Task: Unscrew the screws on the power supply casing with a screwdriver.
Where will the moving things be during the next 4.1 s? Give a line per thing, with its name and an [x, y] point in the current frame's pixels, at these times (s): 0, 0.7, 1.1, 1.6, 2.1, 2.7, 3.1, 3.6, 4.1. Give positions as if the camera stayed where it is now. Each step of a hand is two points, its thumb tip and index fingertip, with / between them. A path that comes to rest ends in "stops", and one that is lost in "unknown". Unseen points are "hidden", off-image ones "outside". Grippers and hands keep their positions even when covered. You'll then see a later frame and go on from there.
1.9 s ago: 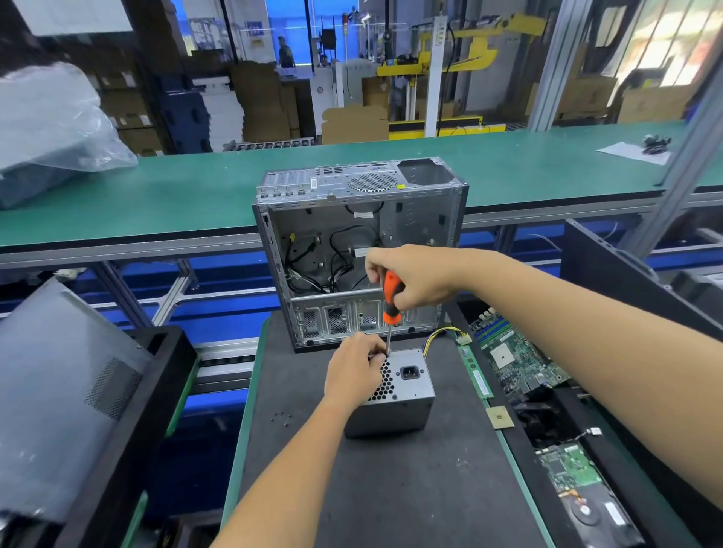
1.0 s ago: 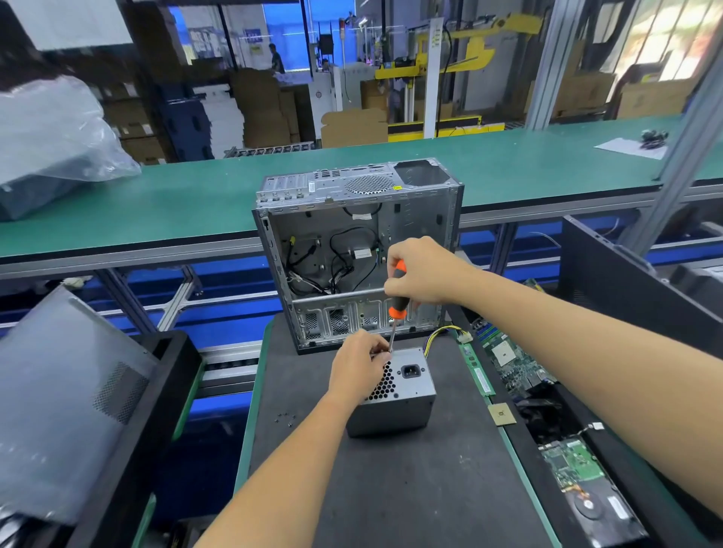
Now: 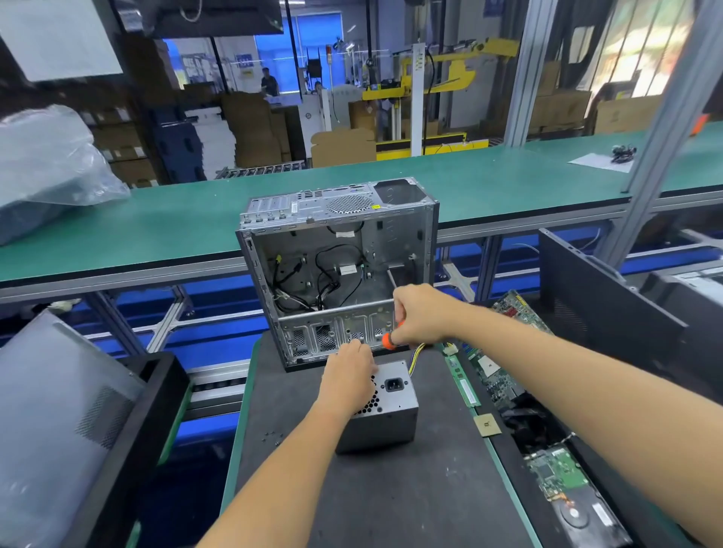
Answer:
orange and black screwdriver: [391, 338] [393, 377] [388, 374] [337, 376] [333, 381] [335, 381] [332, 358] [331, 369] [331, 371]
left hand: [372, 359]/[369, 358] [369, 360]/[365, 349] [355, 346]/[350, 358] [245, 428]/[255, 429] [252, 450]/[263, 450] [273, 396]/[265, 371] [310, 377]/[318, 378] [331, 409]/[338, 407] [329, 417]/[332, 415]
right hand: [392, 341]/[401, 322] [392, 393]/[394, 372] [389, 386]/[389, 367] [338, 377]/[336, 370] [339, 389]/[335, 378] [342, 390]/[336, 380] [342, 354]/[326, 343] [316, 348]/[322, 336] [314, 347]/[322, 337]

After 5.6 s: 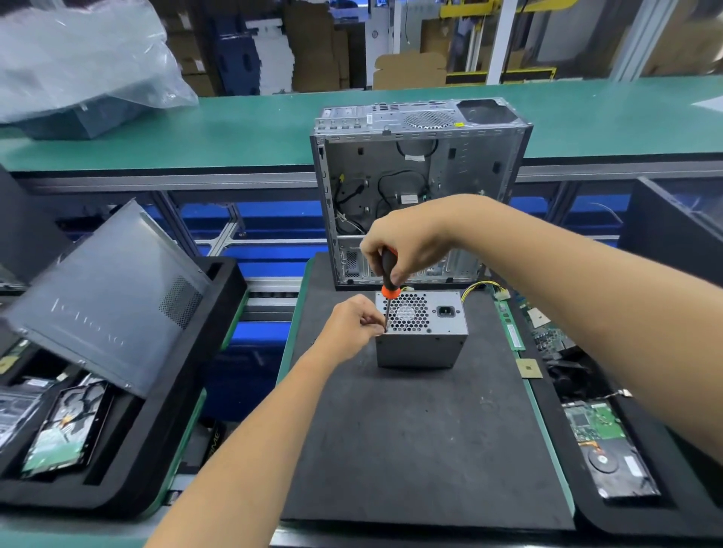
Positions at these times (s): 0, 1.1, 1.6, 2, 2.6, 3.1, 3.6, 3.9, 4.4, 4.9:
right hand: [391, 280]/[382, 273] [368, 245]/[392, 248] [364, 244]/[393, 245] [386, 277]/[373, 260] [372, 253]/[396, 251] [374, 243]/[402, 247] [370, 250]/[402, 250] [393, 269]/[366, 250] [369, 249]/[390, 242] [368, 248]/[388, 251]

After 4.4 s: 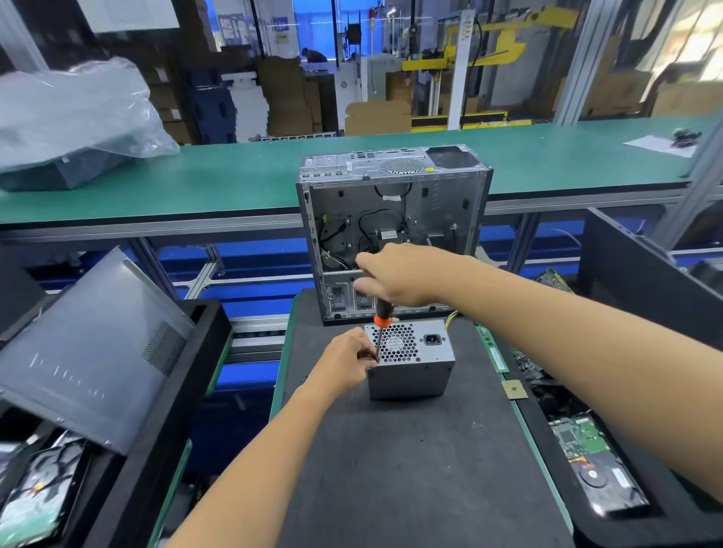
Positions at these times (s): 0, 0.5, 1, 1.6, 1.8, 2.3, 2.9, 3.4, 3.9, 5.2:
orange and black screwdriver: [383, 316] [380, 315] [387, 315] [387, 315] [391, 313] [390, 309] [357, 317] [362, 321] [391, 306] [429, 317]
small screw: [377, 363] [377, 363] [377, 363] [377, 363] [378, 361] [347, 329] [302, 378] [303, 382] hidden hidden
left hand: [372, 360]/[373, 360] [371, 359]/[374, 359] [371, 360]/[374, 359] [376, 359]/[373, 359] [376, 357]/[373, 357] [340, 336]/[342, 332] [291, 381]/[297, 381] [288, 387]/[301, 384] [355, 326]/[360, 322] [409, 356]/[415, 360]
right hand: [359, 285]/[377, 277] [358, 284]/[376, 286] [390, 297]/[374, 286] [377, 299]/[380, 290] [379, 287]/[389, 282] [401, 311]/[399, 296] [366, 320]/[378, 321] [379, 323]/[378, 325] [410, 306]/[408, 311] [412, 294]/[439, 287]

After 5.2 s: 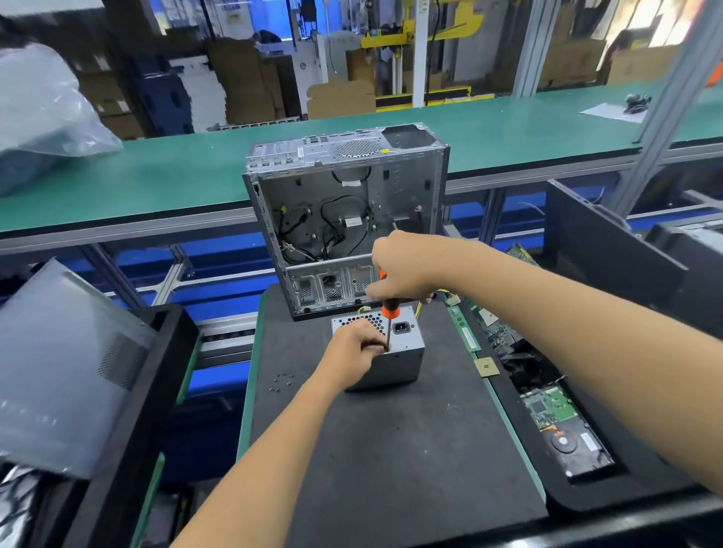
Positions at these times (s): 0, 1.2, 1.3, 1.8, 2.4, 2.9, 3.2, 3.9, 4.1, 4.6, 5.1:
right hand: [372, 285]/[398, 276] [380, 308]/[379, 298] [367, 300]/[376, 291] [375, 259]/[401, 259] [386, 299]/[382, 293] [376, 296]/[371, 275] [396, 296]/[380, 285] [386, 290]/[380, 275] [390, 295]/[366, 280] [377, 286]/[368, 268] [364, 265]/[383, 261]

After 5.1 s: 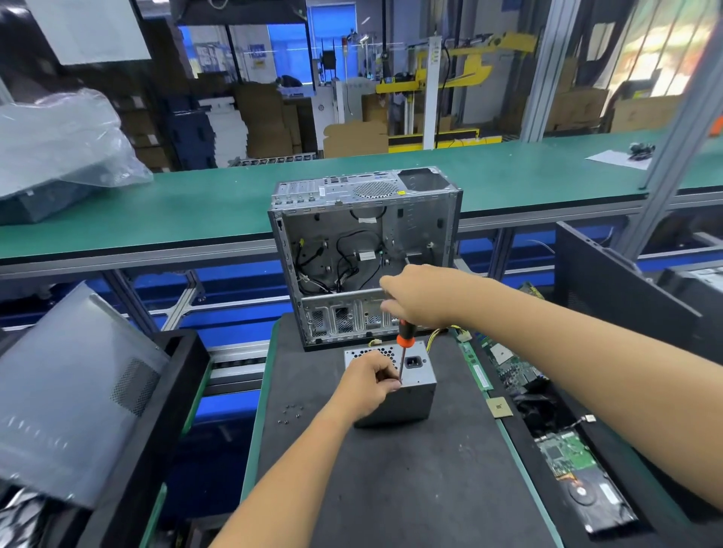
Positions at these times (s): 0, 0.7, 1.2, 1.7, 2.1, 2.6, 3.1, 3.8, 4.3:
right hand: [380, 301]/[399, 297] [391, 311]/[389, 302] [390, 315]/[388, 308] [392, 312]/[399, 302] [389, 307]/[401, 306] [404, 321]/[394, 308] [407, 325]/[388, 315] [398, 324]/[389, 312] [405, 324]/[392, 308]

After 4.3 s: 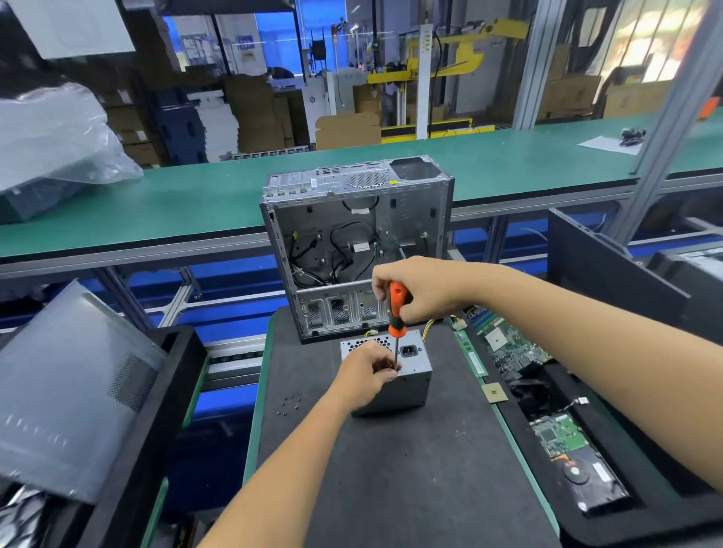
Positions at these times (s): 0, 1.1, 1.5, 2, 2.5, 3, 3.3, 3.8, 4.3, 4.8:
orange and black screwdriver: [398, 325] [409, 324] [415, 321] [424, 331] [438, 321] [437, 327] [436, 325] [390, 307] [329, 340] [325, 343]
small screw: [396, 369] [397, 370] [397, 368] [397, 369] hidden hidden hidden [354, 341] [285, 404] [284, 411]
left hand: [395, 370]/[400, 367] [391, 371]/[396, 369] [391, 368]/[394, 371] [396, 368]/[394, 370] [395, 365]/[385, 372] [398, 359]/[389, 371] [403, 353]/[388, 370] [346, 344]/[357, 341] [280, 407]/[284, 410] [278, 420]/[283, 418]
right hand: [399, 311]/[385, 296] [410, 309]/[401, 307] [403, 299]/[411, 301] [421, 331]/[428, 309] [438, 322]/[449, 314] [439, 329]/[449, 320] [435, 327]/[446, 318] [390, 305]/[412, 313] [331, 352]/[342, 340] [328, 350]/[339, 345]

